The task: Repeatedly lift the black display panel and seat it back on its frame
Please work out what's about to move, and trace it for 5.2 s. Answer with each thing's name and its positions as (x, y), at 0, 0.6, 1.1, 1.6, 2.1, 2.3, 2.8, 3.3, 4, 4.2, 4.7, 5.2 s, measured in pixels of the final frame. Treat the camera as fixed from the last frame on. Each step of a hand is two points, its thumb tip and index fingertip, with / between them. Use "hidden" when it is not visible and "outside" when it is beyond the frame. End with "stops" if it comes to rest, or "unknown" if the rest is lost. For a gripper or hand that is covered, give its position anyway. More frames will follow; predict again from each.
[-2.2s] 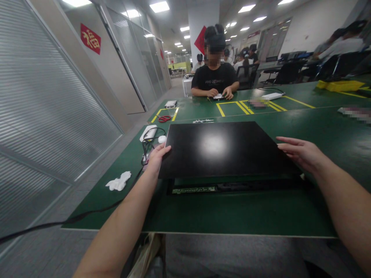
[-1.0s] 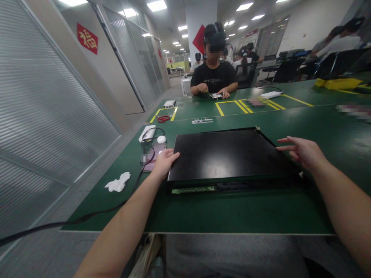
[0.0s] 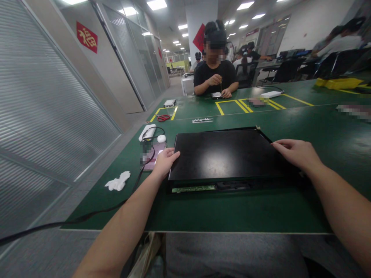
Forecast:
left hand: (183, 153)/(177, 150) (183, 153)/(178, 151) (183, 153)/(177, 150) (180, 152)/(177, 147) (180, 157)/(178, 154) stops

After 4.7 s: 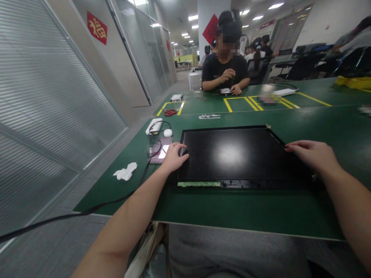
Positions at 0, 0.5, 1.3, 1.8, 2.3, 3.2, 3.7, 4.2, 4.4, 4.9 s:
black display panel: (236, 154) (236, 154) (234, 153) (233, 151) (233, 151) (234, 149) (234, 149) (235, 144) (236, 141) (243, 135)
left hand: (186, 155)/(186, 148) (186, 153)/(186, 147) (180, 153)/(186, 147) (184, 149)/(183, 138) (181, 145)/(177, 138) (185, 145)/(187, 139) (191, 150)/(186, 142) (191, 150)/(186, 136) (190, 150)/(184, 134) (186, 144)/(183, 134)
right hand: (289, 147)/(288, 149) (290, 148)/(287, 146) (285, 151)/(280, 150) (288, 152)/(282, 149) (287, 152)/(283, 150) (286, 153)/(282, 150) (286, 152)/(282, 149) (287, 145)/(288, 143) (291, 141)/(289, 140) (329, 129)/(291, 135)

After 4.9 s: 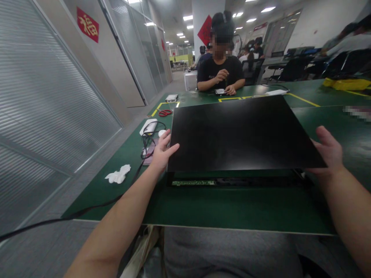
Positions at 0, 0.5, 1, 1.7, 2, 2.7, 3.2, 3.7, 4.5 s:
black display panel: (237, 135) (237, 138) (220, 142) (217, 142) (221, 149) (233, 142) (279, 125) (313, 126) (307, 131)
left hand: (180, 145)/(177, 135) (177, 144)/(177, 138) (154, 138)/(158, 132) unknown
right hand: (316, 129)/(283, 135) (323, 130)/(280, 136) (331, 129)/(270, 137) (330, 130)/(277, 148) (289, 141)/(281, 151) (296, 139)/(287, 136) (323, 131)/(324, 130) (337, 139)/(348, 137) (341, 144)/(334, 139)

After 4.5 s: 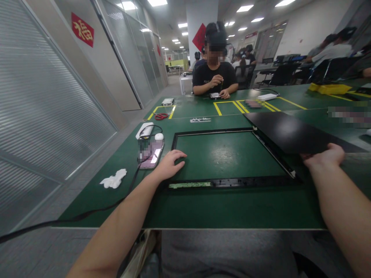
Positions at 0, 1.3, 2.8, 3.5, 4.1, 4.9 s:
black display panel: (296, 132) hidden (233, 144) (225, 148) (227, 152) (228, 153)
black display frame with green circuit board: (228, 182) (229, 183) (236, 184) stops
left hand: (184, 163)/(188, 159) (184, 162)/(188, 158) (176, 148)/(179, 142) (179, 151)/(176, 142) (184, 155)/(183, 148) (185, 158)/(182, 151)

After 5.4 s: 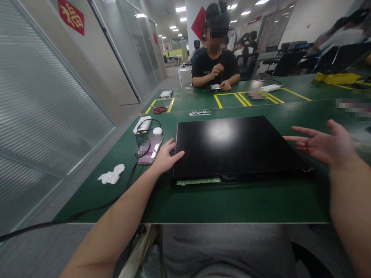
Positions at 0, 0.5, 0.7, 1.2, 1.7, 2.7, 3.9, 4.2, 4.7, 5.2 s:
right hand: (323, 121)/(292, 129) (308, 126)/(286, 132) (306, 125)/(285, 132) (304, 126)/(284, 132) (301, 127)/(282, 133) (298, 127)/(281, 133) (298, 127)/(284, 135) (296, 129)/(282, 136) (288, 131)/(280, 137) (285, 131)/(278, 138)

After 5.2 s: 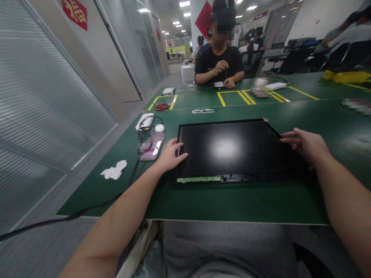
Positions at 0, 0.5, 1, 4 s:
left hand: (186, 154)/(184, 145) (186, 154)/(184, 146) (183, 151)/(180, 137) (185, 147)/(180, 144)
right hand: (291, 131)/(283, 137) (287, 135)/(285, 136) (288, 140)/(285, 138) (283, 137)/(279, 138)

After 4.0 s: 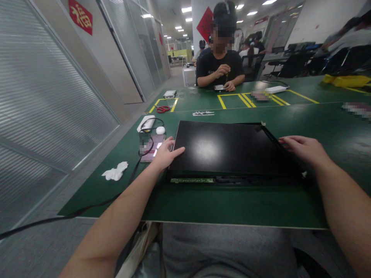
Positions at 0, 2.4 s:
black display panel: (227, 149) (289, 122)
right hand: (282, 140)/(279, 141) (332, 131)/(338, 129)

